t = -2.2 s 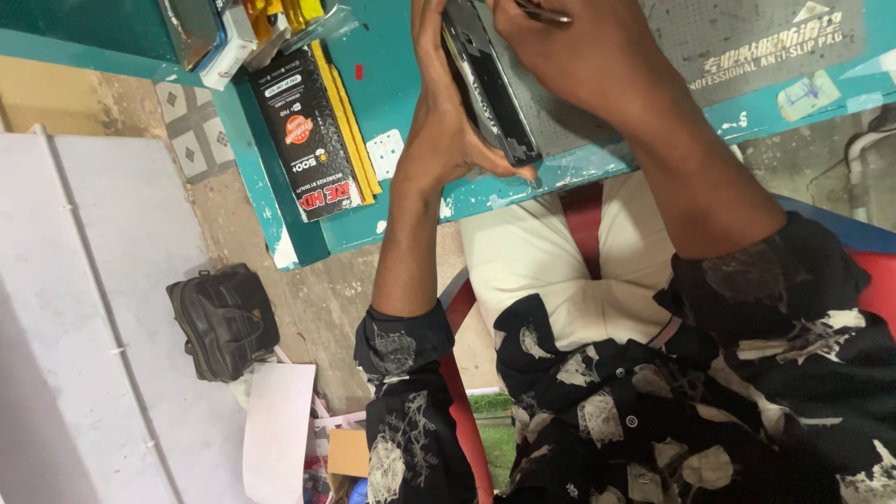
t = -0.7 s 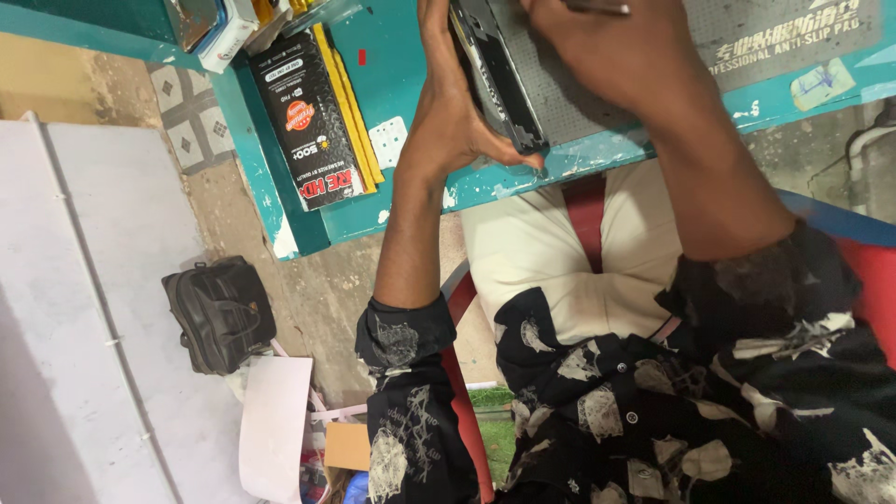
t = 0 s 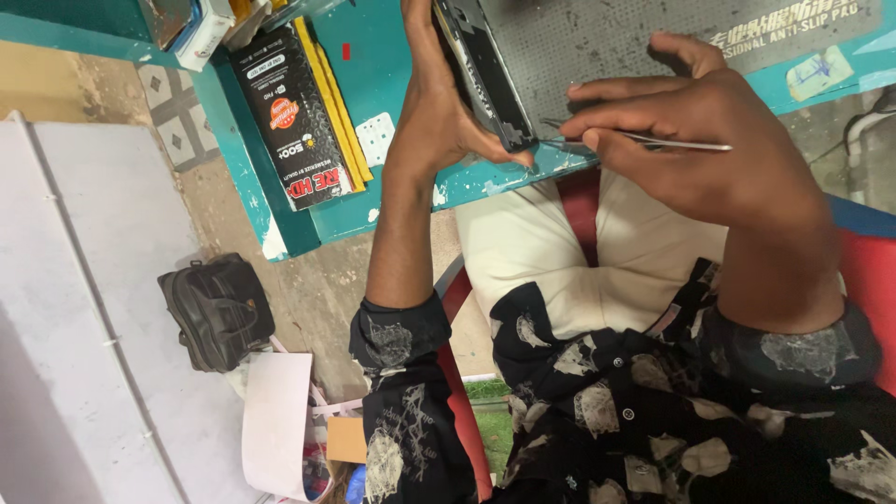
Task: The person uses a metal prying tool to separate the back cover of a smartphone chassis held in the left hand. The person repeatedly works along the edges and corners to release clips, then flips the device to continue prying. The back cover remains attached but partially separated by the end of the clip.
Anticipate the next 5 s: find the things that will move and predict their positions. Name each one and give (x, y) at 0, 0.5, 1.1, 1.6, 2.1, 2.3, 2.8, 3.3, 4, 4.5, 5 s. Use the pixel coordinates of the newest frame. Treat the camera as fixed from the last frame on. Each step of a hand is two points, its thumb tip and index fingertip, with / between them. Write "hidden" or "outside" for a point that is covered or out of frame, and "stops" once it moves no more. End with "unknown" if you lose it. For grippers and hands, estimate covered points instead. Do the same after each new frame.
black smartphone chassis: (480, 63) (473, 57) (438, 33) (495, 23) (535, 6) (545, 3) outside outside (509, 13) (502, 16) (500, 11)
metal tweezers: (637, 141) (664, 121) (647, 112) (576, 136) (578, 140) (589, 145) (654, 89) (660, 64) outside outside outside
white phone battery with yellow edges: hidden hidden hidden hidden hidden hidden outside outside outside (495, 2) outside
left hand: (537, 172)/outside (534, 139)/outside (527, 111)/outside (552, 89)/(553, 11) (549, 65)/(572, 17) (554, 63)/(572, 33) (521, 64)/outside (514, 58)/(501, 3) (487, 48)/(471, 20) (492, 52)/(471, 23) (495, 51)/(472, 22)
right hand: (599, 148)/(582, 134) (619, 104)/(605, 75) (608, 98)/(597, 58) (542, 125)/(546, 74) (544, 100)/(547, 56) (552, 95)/(556, 51) (592, 60)/(606, 26) (590, 58)/(595, 13) (741, 0)/outside (534, 87)/(527, 81) (538, 67)/(527, 69)

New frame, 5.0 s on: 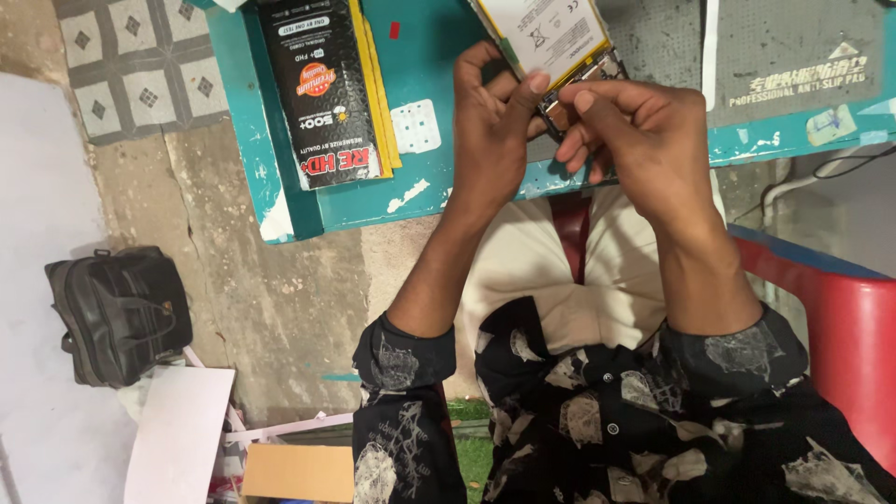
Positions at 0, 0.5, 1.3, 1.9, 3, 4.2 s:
black smartphone chassis: (552, 39) (553, 42) (552, 39) (524, 25) (534, 36) (585, 49)
white phone battery with yellow edges: (543, 28) (549, 30) (555, 16) outside (831, 17) outside
left hand: (540, 74)/(511, 46) (540, 78)/(511, 48) (545, 77)/(510, 44) (533, 84)/(505, 39) (532, 75)/(497, 35) (575, 175)/outside
right hand: (584, 95)/(566, 96) (586, 89)/(568, 97) (595, 43)/outside (533, 49)/(549, 47) (888, 27)/(888, 14) (608, 132)/(634, 113)

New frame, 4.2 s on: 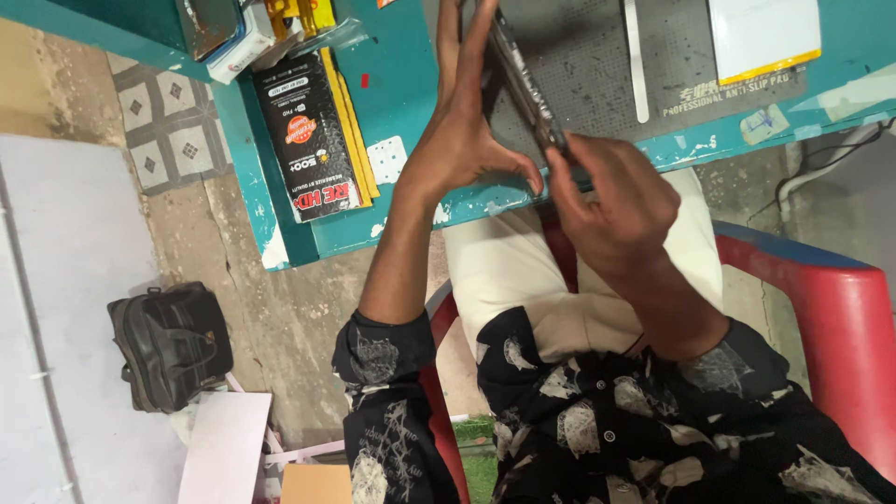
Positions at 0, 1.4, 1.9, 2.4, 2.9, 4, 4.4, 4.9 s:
black smartphone chassis: (525, 81) (507, 83) (506, 97) (506, 107) (505, 116) (513, 108) stops
metal tweezers: (634, 49) hidden (693, 115) (643, 168) (637, 181) (627, 160) (625, 171) (614, 136)
left hand: (544, 190)/outside (551, 177)/(475, 3) (550, 176)/(477, 30) (545, 174)/(486, 47) (538, 184)/(503, 63) (553, 180)/(488, 51) (544, 196)/(491, 42) (545, 191)/(495, 40)
right hand: (554, 153)/(569, 135) (676, 48)/(658, 31) (672, 138)/(672, 89) (598, 169)/(605, 144) (599, 178)/(605, 156) (587, 158)/(598, 147) (585, 167)/(591, 156) (585, 134)/(585, 115)

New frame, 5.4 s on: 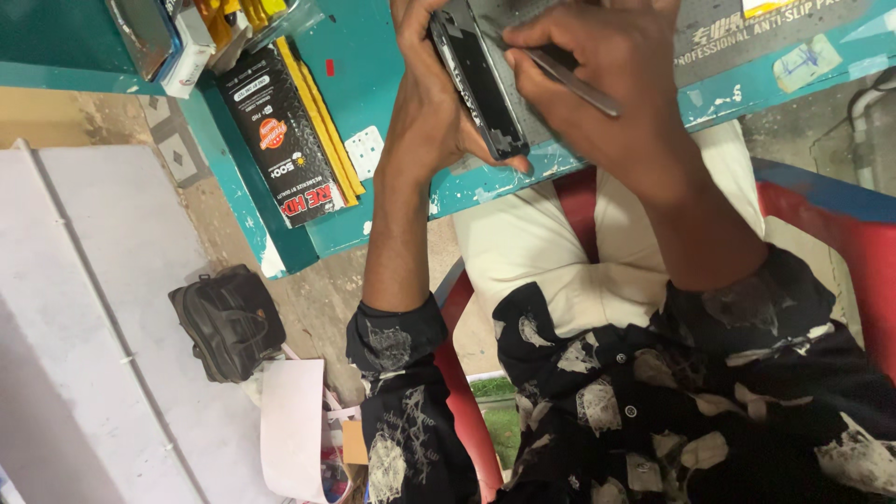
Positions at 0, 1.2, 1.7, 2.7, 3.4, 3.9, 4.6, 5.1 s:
black smartphone chassis: (476, 73) (473, 75) (479, 82) (474, 79) (478, 82) (469, 100) (465, 99) (474, 90)
metal tweezers: (553, 67) outside (613, 178) (617, 179) (626, 184) (623, 185) (620, 182) (609, 169)
left hand: (529, 168)/outside (532, 165)/outside (529, 164)/(435, 8) (534, 156)/(426, 17) (539, 158)/(433, 19) (522, 161)/(453, 63) (520, 166)/(469, 101) (532, 156)/(428, 27)
right hand: (526, 63)/(522, 46) (515, 9)/outside (563, 165)/(572, 142) (571, 170)/(578, 147) (586, 172)/(588, 150) (577, 170)/(582, 153) (581, 167)/(580, 150) (571, 159)/(573, 138)

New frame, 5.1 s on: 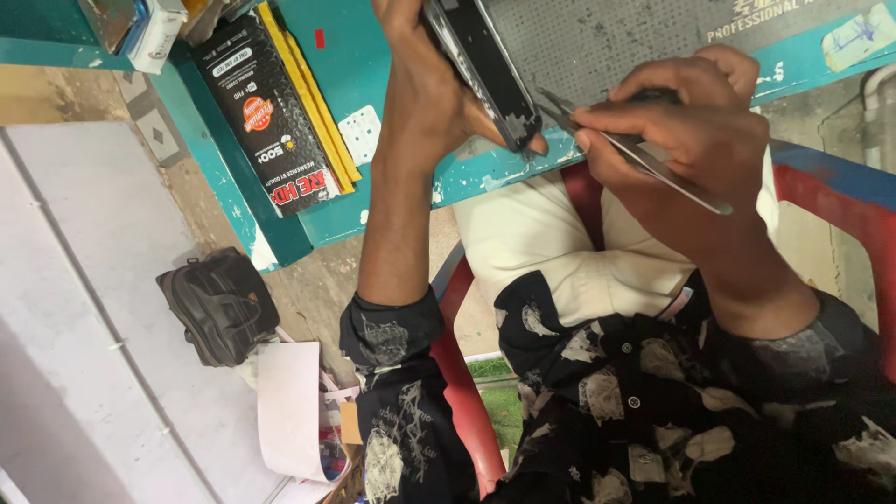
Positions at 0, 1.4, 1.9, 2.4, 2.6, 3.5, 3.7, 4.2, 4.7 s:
black smartphone chassis: (480, 63) (471, 40) (474, 39) (471, 32) (473, 36) (476, 39) (479, 43) (479, 34) (476, 42)
metal tweezers: (633, 153) hidden hidden outside (591, 7) (581, 23) (637, 158) (575, 9) (633, 213)

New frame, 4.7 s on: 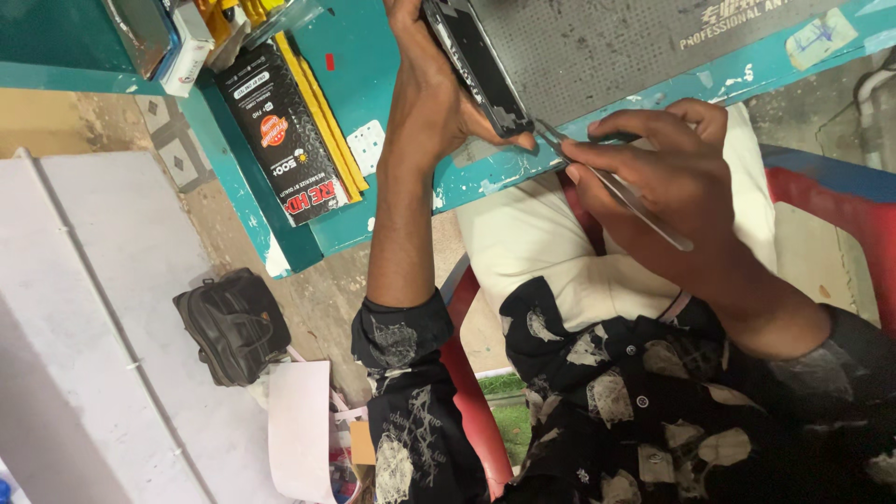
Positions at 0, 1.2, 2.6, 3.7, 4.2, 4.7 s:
black smartphone chassis: (473, 59) (405, 89) (483, 146) (486, 168) stops
metal tweezers: (612, 185) (503, 87) stops
green and black toothbrush: hidden hidden (647, 172) (642, 21) outside outside
left hand: (540, 146)/outside (484, 84)/(334, 51) (493, 117)/(424, 104) (547, 166)/(428, 122) (546, 169)/(426, 129) (554, 175)/(427, 131)
right hand: (570, 179)/(569, 145) outside (608, 198)/(570, 217) (597, 29)/(518, 44) outside/(530, 5) outside

